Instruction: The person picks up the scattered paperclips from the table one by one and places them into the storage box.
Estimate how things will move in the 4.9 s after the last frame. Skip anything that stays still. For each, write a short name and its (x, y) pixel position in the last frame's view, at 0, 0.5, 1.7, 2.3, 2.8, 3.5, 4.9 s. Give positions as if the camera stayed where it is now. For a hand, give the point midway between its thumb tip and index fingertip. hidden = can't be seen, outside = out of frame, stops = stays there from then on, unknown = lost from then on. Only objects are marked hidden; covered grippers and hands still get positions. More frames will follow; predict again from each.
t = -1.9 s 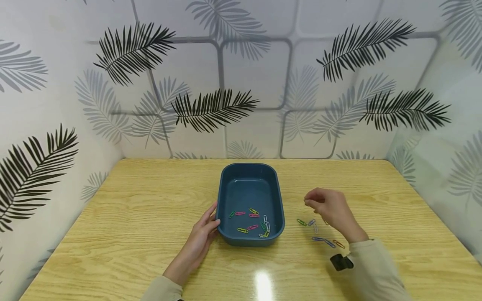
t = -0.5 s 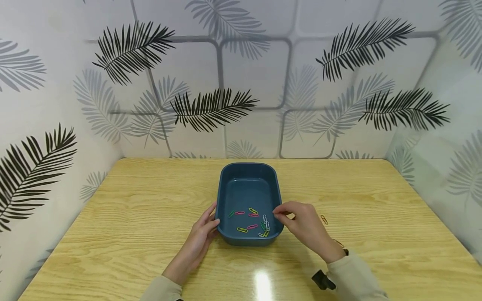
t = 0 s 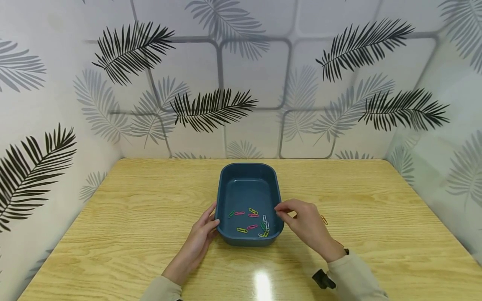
green paperclip: (276, 212) (261, 230) stops
white paperclip: (315, 228) (315, 228) (315, 228) (315, 228) (314, 226) (315, 219) (303, 199)
right hand: (275, 208) (274, 206) (310, 196) (312, 215) (309, 222) (310, 214) (299, 194)

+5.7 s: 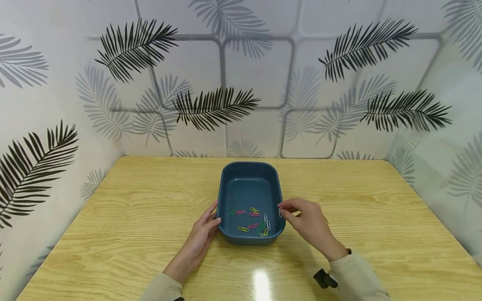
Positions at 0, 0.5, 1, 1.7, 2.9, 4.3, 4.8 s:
white paperclip: (280, 212) (276, 222) (268, 225) stops
red paperclip: (339, 243) (339, 243) (339, 243) (339, 243) hidden (299, 207) (290, 213)
right hand: (278, 205) (278, 206) (279, 206) (319, 220) (333, 219) (295, 204) (287, 208)

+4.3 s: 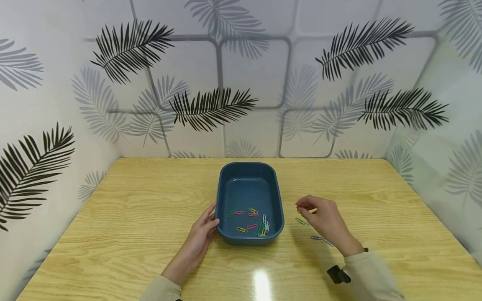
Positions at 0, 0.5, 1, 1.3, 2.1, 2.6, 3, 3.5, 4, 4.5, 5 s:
red paperclip: (297, 207) (288, 213) (282, 215) (278, 207) (277, 203) (270, 230) stops
right hand: (294, 203) (285, 208) (279, 209) (276, 202) (276, 200) (282, 196) (299, 192) (313, 194) (316, 207) (318, 213) (319, 215)

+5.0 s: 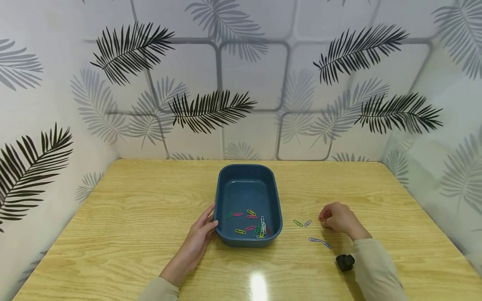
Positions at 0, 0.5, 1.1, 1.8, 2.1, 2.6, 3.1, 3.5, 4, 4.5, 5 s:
orange paperclip: (322, 221) (319, 220) (313, 209) (288, 212) (284, 215) (280, 217) (279, 218) (264, 233) stops
right hand: (317, 217) (314, 213) (308, 202) (286, 205) (281, 207) (277, 210) (276, 210) unknown

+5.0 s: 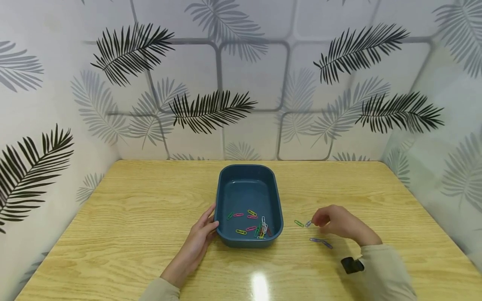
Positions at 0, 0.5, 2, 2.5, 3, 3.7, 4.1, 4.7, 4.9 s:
blue paperclip: (316, 240) (313, 240) (310, 224) (298, 212) (271, 200) (267, 199) (264, 220) stops
right hand: (310, 222) (309, 234) (306, 220) (293, 206) (270, 194) (267, 195) (269, 191) (272, 192) (278, 194)

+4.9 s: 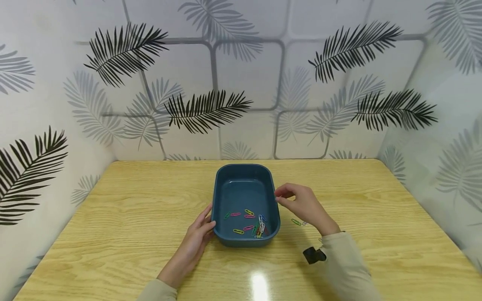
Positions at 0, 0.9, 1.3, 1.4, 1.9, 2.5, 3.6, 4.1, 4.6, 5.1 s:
blue paperclip: (323, 242) (323, 242) hidden hidden hidden (315, 224) (305, 202) (303, 197) (290, 198) (273, 205)
right hand: (275, 194) (313, 222) (315, 228) (315, 227) (315, 228) (311, 219) (301, 195) (299, 191) (287, 193) (273, 200)

